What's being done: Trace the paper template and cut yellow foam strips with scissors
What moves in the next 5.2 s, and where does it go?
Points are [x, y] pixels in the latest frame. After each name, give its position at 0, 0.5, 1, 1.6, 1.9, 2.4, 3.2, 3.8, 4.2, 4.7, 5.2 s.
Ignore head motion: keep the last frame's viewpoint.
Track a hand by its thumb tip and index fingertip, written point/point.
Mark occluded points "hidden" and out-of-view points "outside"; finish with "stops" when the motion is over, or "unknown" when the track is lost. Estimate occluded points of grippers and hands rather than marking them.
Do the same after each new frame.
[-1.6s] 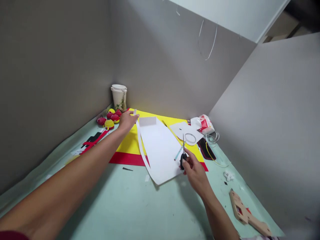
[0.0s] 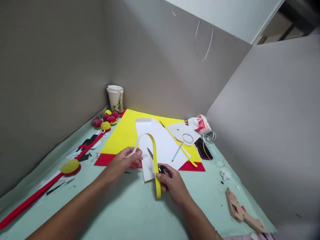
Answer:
black-handled scissors: [158, 166] [154, 172] [155, 178] [161, 186] [164, 200] [163, 222] [160, 224] stops
long yellow foam strip with white backing: [154, 141] [149, 165] [145, 168] [146, 170] [143, 166] [141, 163] stops
left hand: [143, 151]/[141, 152] [155, 187]/[151, 183] [152, 184]/[150, 184] [156, 193]/[154, 193] [154, 185]/[152, 186] [152, 188]/[151, 184] [155, 189]/[150, 191] [154, 188]/[151, 191] [154, 188]/[151, 191] [153, 184]/[149, 192] [152, 184]/[148, 191]
right hand: [157, 174]/[155, 168] [149, 179]/[149, 174] [149, 190]/[153, 176] [154, 197]/[158, 182] [177, 202]/[164, 195] [159, 235]/[155, 224] [157, 234]/[153, 226] stops

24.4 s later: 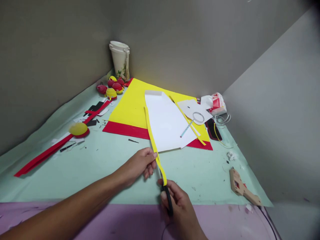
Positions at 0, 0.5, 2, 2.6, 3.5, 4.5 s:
long yellow foam strip with white backing: [153, 143] [154, 144] [154, 145] [154, 145] [158, 145] [162, 156]
left hand: [159, 154]/[155, 162] [159, 155]/[155, 161] [158, 155]/[155, 161] [158, 155]/[154, 161] [165, 165]/[162, 170] [159, 153]/[155, 164]
right hand: [160, 192]/[156, 185] [160, 190]/[156, 184] [160, 190]/[156, 184] [159, 191]/[155, 184] [158, 190]/[157, 178] [160, 192]/[159, 181]

